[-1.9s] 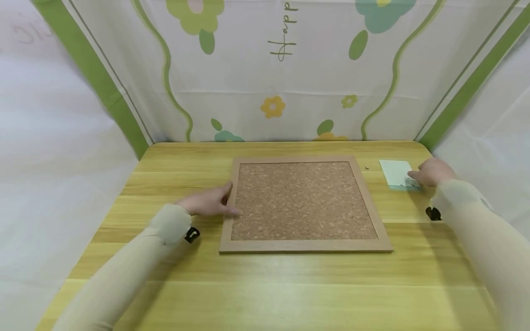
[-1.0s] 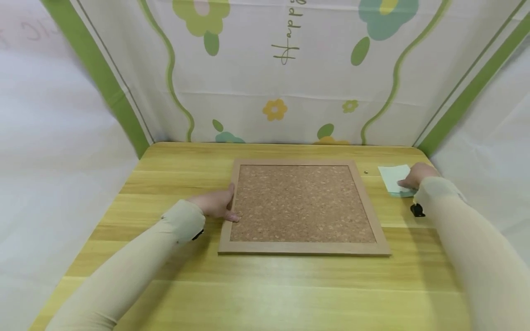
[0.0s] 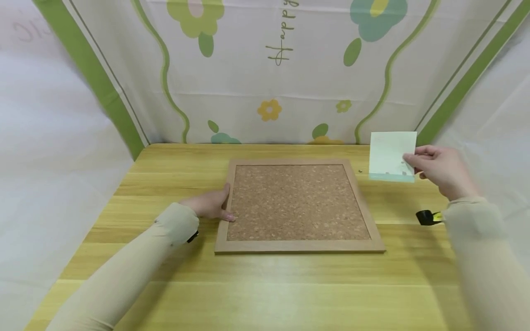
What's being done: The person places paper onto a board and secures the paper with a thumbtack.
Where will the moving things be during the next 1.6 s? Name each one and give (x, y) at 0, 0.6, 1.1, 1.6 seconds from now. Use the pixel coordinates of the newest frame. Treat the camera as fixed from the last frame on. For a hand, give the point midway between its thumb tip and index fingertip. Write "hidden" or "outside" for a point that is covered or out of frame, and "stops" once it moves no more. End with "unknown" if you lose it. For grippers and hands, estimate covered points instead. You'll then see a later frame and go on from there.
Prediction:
pale green note paper: (392, 156) (356, 173) (321, 186) (292, 186)
left hand: (231, 200) (231, 201) (234, 200) (261, 195)
right hand: (408, 158) (371, 172) (334, 184) (308, 185)

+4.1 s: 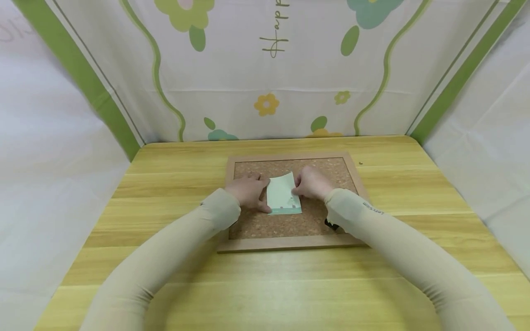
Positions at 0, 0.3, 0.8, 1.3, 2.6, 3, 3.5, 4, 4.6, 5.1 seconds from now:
small metal thumbtack: (360, 163) (360, 163) (360, 163) (360, 163) (358, 152) (340, 163) (311, 180) (294, 195) (285, 201) (284, 200)
right hand: (296, 194) (302, 186) (361, 154) (366, 161) (361, 153) (344, 164) (313, 184) (296, 199) (288, 206) (286, 203)

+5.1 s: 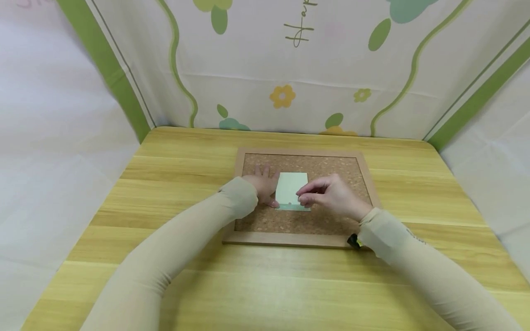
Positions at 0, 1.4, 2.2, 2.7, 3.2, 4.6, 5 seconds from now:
small metal thumbtack: (298, 197) (296, 177) hidden hidden hidden hidden hidden
right hand: (299, 200) (297, 180) (288, 181) stops

